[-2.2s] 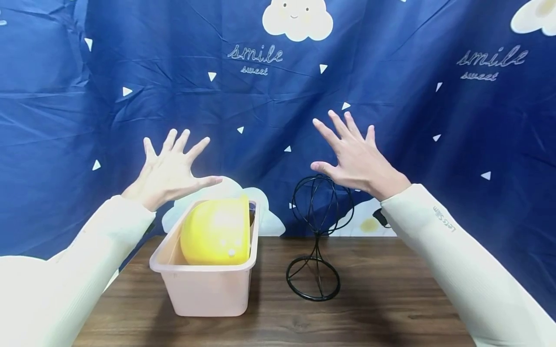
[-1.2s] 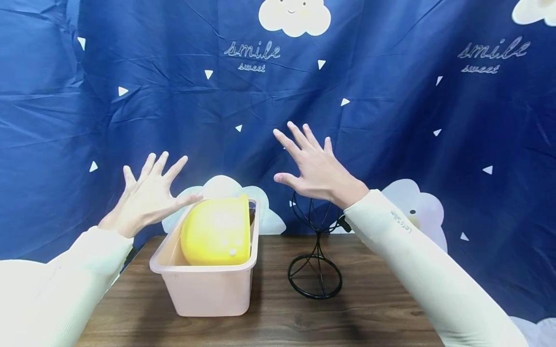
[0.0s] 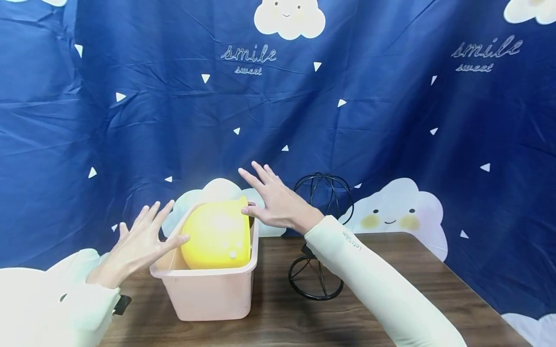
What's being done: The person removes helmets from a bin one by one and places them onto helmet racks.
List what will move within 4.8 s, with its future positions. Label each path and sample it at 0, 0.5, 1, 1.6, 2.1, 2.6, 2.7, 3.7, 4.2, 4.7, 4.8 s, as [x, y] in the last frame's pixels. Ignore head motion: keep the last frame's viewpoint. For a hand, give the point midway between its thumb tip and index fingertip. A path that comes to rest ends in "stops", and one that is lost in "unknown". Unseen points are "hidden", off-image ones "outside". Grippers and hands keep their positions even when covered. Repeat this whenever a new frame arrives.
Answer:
left hand: [186, 216] [185, 228] [186, 238] [183, 245] [189, 252] [187, 252] stops
right hand: [247, 190] [242, 203] [240, 213] [239, 216] [244, 217] [247, 220] [247, 221] [249, 226] [250, 225] [251, 220] [252, 218]

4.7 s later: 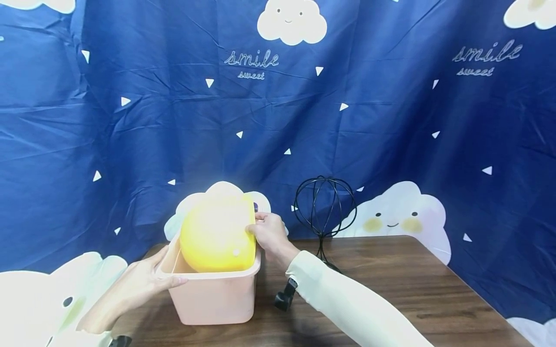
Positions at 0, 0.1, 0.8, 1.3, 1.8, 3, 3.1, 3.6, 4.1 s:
yellow hard hat: [218, 233] [218, 232] [231, 207] [248, 176] [284, 149] [335, 152] [334, 155] [330, 171] [327, 182]
right hand: [253, 223] [254, 220] [269, 196] [292, 170] [329, 148] [383, 158] [383, 162] [377, 181] [374, 193]

